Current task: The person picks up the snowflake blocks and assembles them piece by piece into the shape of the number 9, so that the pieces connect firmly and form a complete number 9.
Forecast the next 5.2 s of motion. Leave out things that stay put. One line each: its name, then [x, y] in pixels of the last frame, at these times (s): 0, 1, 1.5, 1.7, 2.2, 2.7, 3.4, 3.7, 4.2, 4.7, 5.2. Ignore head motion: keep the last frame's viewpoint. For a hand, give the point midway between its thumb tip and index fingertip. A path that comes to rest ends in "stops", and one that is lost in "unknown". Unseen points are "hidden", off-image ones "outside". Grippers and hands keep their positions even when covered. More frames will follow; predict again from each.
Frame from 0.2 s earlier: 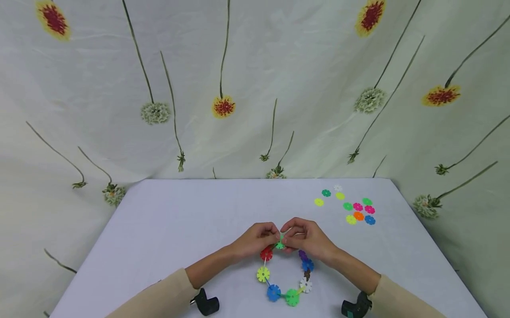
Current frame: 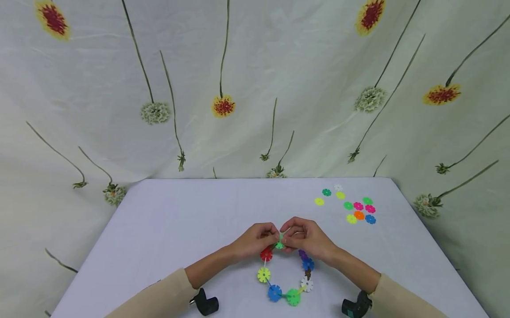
yellow snowflake block: [320, 201] [320, 201] [319, 200] [319, 201] [318, 204] [309, 214] [295, 230] [290, 235] [286, 238] [287, 238] [283, 242]
right hand: [272, 235] [305, 204] [309, 200] [309, 200] [309, 202] [299, 212] [286, 229] [281, 234] [278, 239] [278, 240] [276, 244]

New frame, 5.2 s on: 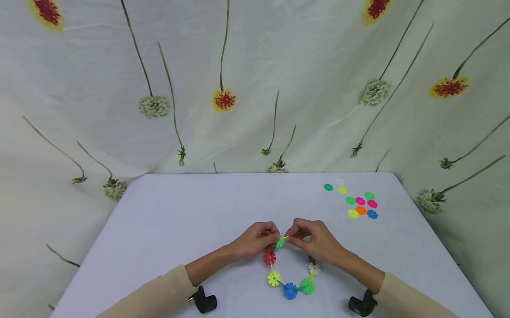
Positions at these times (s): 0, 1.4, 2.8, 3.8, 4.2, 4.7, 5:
yellow snowflake block: [353, 214] [353, 214] [323, 221] [293, 239] stops
right hand: [277, 240] [343, 215] [312, 218] [283, 235] stops

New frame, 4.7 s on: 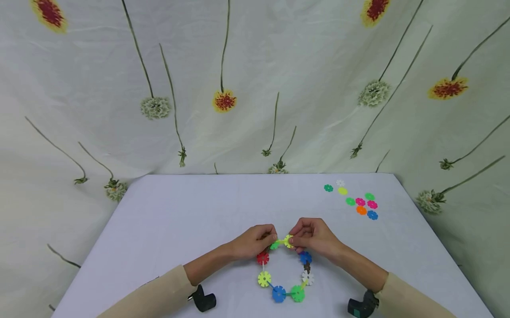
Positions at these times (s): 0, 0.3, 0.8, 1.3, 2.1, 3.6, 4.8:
light green snowflake block: [274, 246] [275, 248] [274, 245] [273, 247] [270, 254] [267, 253] [265, 254]
right hand: [280, 238] [281, 236] [292, 250] [287, 249] [284, 248] [319, 202] [314, 193]

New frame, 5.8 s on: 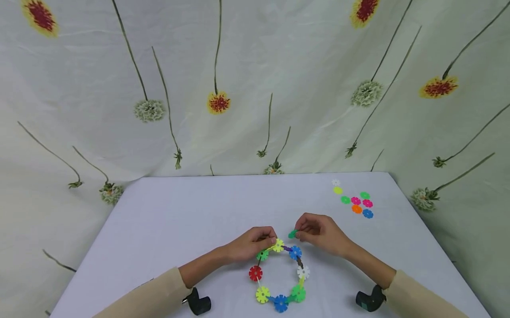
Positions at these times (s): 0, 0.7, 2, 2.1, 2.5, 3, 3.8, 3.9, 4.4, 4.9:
dark green snowflake block: [293, 234] [285, 243] [290, 246] [290, 246] [287, 245] stops
light green snowflake block: [346, 200] [346, 200] [346, 200] [346, 200] [346, 200] [346, 198] [343, 197] [343, 197] [318, 210] [301, 232]
right hand: [286, 233] [278, 243] [284, 244] [290, 240] [318, 218] [336, 197] [334, 196] [333, 196] [308, 207] [291, 228]

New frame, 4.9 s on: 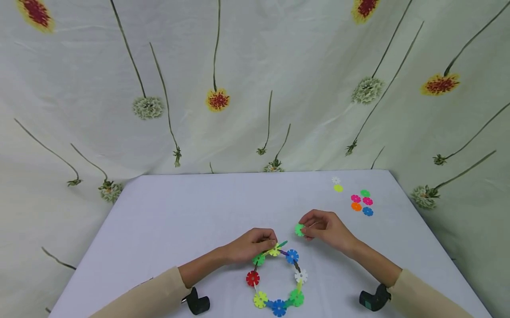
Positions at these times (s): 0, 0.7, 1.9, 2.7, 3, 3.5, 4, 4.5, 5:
light green snowflake block: [300, 230] [292, 239] [289, 242] [287, 238] [288, 239] [285, 239] [284, 239] stops
left hand: [266, 246] [265, 245] [266, 247] [273, 239] [276, 238] [272, 238] stops
right hand: [291, 226] [281, 234] [279, 237] [281, 232] [282, 233] [309, 203] [326, 188] stops

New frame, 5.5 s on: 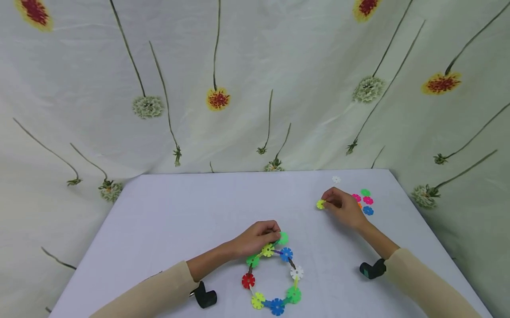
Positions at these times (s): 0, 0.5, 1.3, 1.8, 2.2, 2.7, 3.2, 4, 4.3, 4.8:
yellow snowflake block: [321, 204] [302, 222] [288, 234] stops
orange snowflake block: [360, 206] [360, 206] [360, 206] [360, 206] [360, 206] [358, 205] [356, 205] [355, 203] [350, 201] [322, 213]
right hand: [313, 202] [293, 219] [279, 233] [278, 236] [288, 229] [333, 210] [349, 205] [346, 201] [342, 200] [312, 211]

